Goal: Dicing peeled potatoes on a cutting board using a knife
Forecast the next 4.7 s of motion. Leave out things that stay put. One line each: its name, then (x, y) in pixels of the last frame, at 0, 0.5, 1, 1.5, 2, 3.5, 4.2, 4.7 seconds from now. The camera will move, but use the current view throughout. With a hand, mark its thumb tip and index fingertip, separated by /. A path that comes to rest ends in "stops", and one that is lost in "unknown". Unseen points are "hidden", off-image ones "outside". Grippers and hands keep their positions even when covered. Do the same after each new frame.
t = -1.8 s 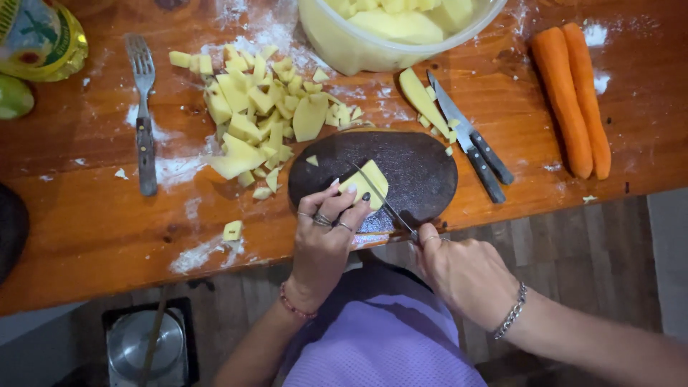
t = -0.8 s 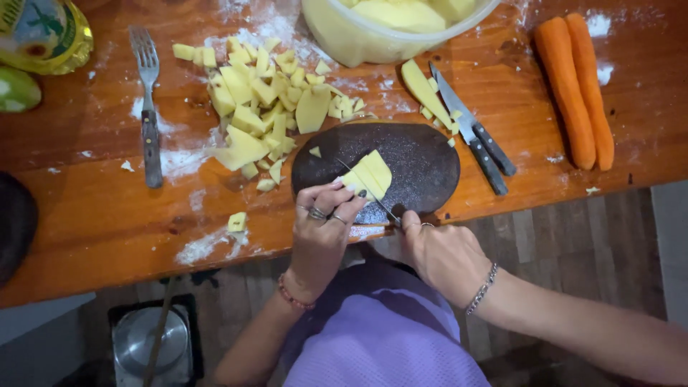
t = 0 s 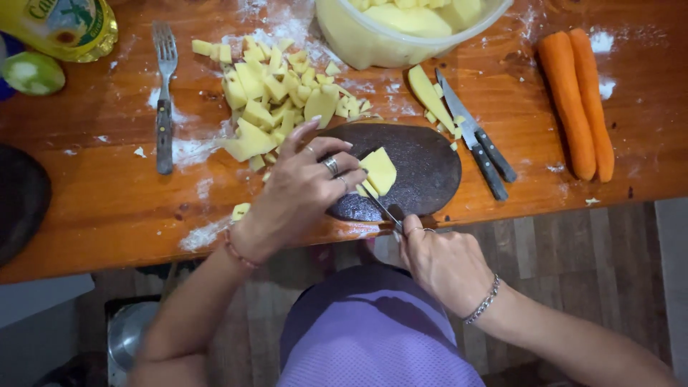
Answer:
kitchen knife with dark handle: (383, 207) (380, 208) (380, 209) (391, 222) (427, 220) (395, 187) (401, 190) (391, 198)
left hand: (360, 184)/(360, 177) (367, 185)/(357, 178) (357, 196)/(350, 187) (336, 165)/(359, 128) (387, 197)/(369, 156) (379, 197)/(370, 182) (381, 203)/(365, 182) (373, 201)/(361, 193)
right hand: (402, 241)/(413, 236) (403, 240)/(412, 225) (404, 243)/(415, 238) (420, 260)/(433, 252) (452, 265)/(465, 265) (429, 228)/(430, 210) (422, 227)/(433, 215) (417, 240)/(427, 224)

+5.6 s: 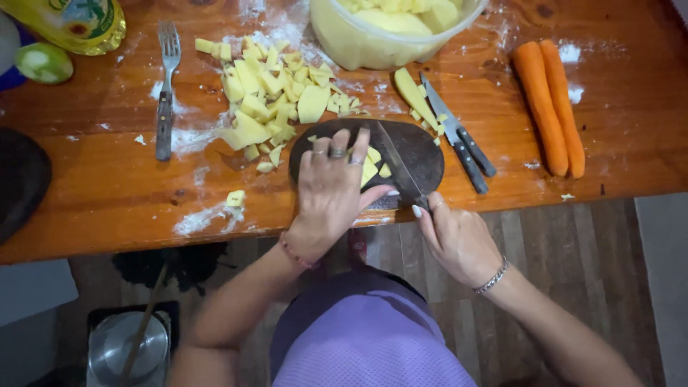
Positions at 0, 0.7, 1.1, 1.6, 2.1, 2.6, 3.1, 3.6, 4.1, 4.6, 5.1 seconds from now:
kitchen knife with dark handle: (403, 172) (440, 181) (467, 181) (466, 170) (472, 170) (457, 169) (457, 173) (449, 169) (400, 169) (392, 159) (406, 185)
flat peeled potato slab: (369, 167) (395, 65) hidden hidden hidden hidden hidden hidden hidden hidden hidden
long peeled potato strip: (414, 98) (414, 98) (414, 98) (414, 98) (424, 111) (403, 112) (418, 96) (408, 104) (368, 147) (367, 144) (358, 165)
left hand: (387, 192)/(365, 130) (415, 60)/(394, 43) (449, 19)/outside (412, 146)/(408, 139) (412, 81)/(422, 77) (395, 87)/(376, 98) (418, 97)/(404, 100) (410, 114)/(403, 104) (367, 179)/(356, 153) (361, 170)/(354, 152) (349, 176)/(354, 154)
right hand: (417, 216)/(428, 212) (450, 221)/(454, 223) (473, 216)/(475, 222) (470, 206)/(464, 196) (475, 209)/(475, 213) (462, 207)/(465, 213) (461, 213)/(458, 206) (453, 210)/(460, 217) (421, 203)/(434, 202) (418, 189)/(430, 184) (443, 203)/(457, 203)

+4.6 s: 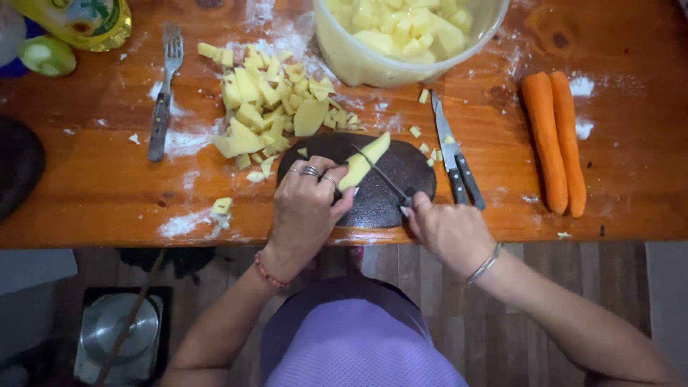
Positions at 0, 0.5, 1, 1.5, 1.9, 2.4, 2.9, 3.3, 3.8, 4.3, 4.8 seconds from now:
kitchen knife with dark handle: (387, 180) (397, 209) (386, 199) (383, 197) (430, 215) (392, 197) (390, 202) (390, 196) (380, 200) (373, 211) (420, 200)
long peeled potato strip: (362, 162) (351, 182) (353, 186) (359, 191) (361, 189) (364, 187) (364, 186) (364, 185) (366, 184) (365, 182) hidden
left hand: (352, 190)/(346, 171) (340, 194)/(347, 173) (336, 195)/(348, 182) (358, 201)/(358, 185) (361, 198)/(360, 184) (362, 204)/(356, 183) (362, 201)/(355, 184) (357, 203)/(351, 185) (356, 202)/(352, 192) (355, 203)/(347, 200) (381, 190)/(381, 183)
right hand: (409, 214)/(423, 209) (432, 233)/(446, 234) (413, 215)/(422, 216) (403, 206)/(413, 210) (463, 244)/(475, 243) (407, 234)/(421, 232) (408, 242)/(421, 240) (408, 238)/(422, 235) (399, 238)/(413, 234) (393, 248)/(404, 238) (431, 243)/(434, 249)

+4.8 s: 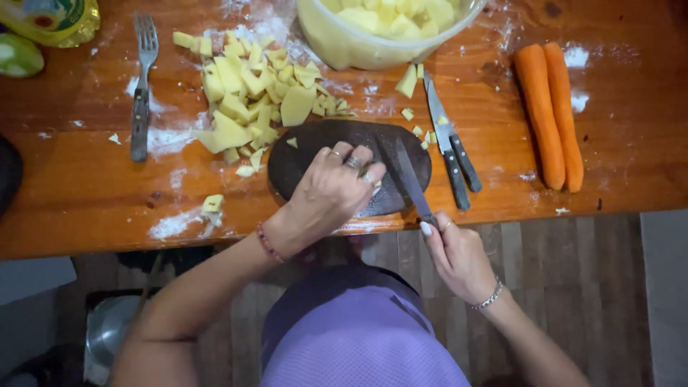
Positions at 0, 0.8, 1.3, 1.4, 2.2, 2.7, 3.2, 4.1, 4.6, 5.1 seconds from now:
kitchen knife with dark handle: (414, 187) (421, 197) (427, 195) (429, 193) (452, 186) (457, 182) (459, 181) (389, 180) (385, 175) (408, 154)
rounded peeled potato chunk with dark spot: hidden hidden hidden hidden hidden hidden outside (348, 159) (350, 159) (369, 174)
left hand: (374, 179)/(373, 171) (367, 210)/(356, 206) (364, 187)/(358, 188) (366, 180)/(360, 185) (391, 5)/(381, 22) outside outside (356, 172)/(336, 148) (364, 186)/(335, 154) (363, 195)/(365, 155)
right hand: (428, 229)/(431, 235) (429, 238)/(427, 243) (432, 234)/(432, 243) (433, 233)/(431, 240) (452, 222)/(443, 222) (458, 219)/(447, 214) (462, 214)/(449, 219) (403, 219)/(413, 226) (398, 215)/(408, 214) (428, 194)/(416, 182)

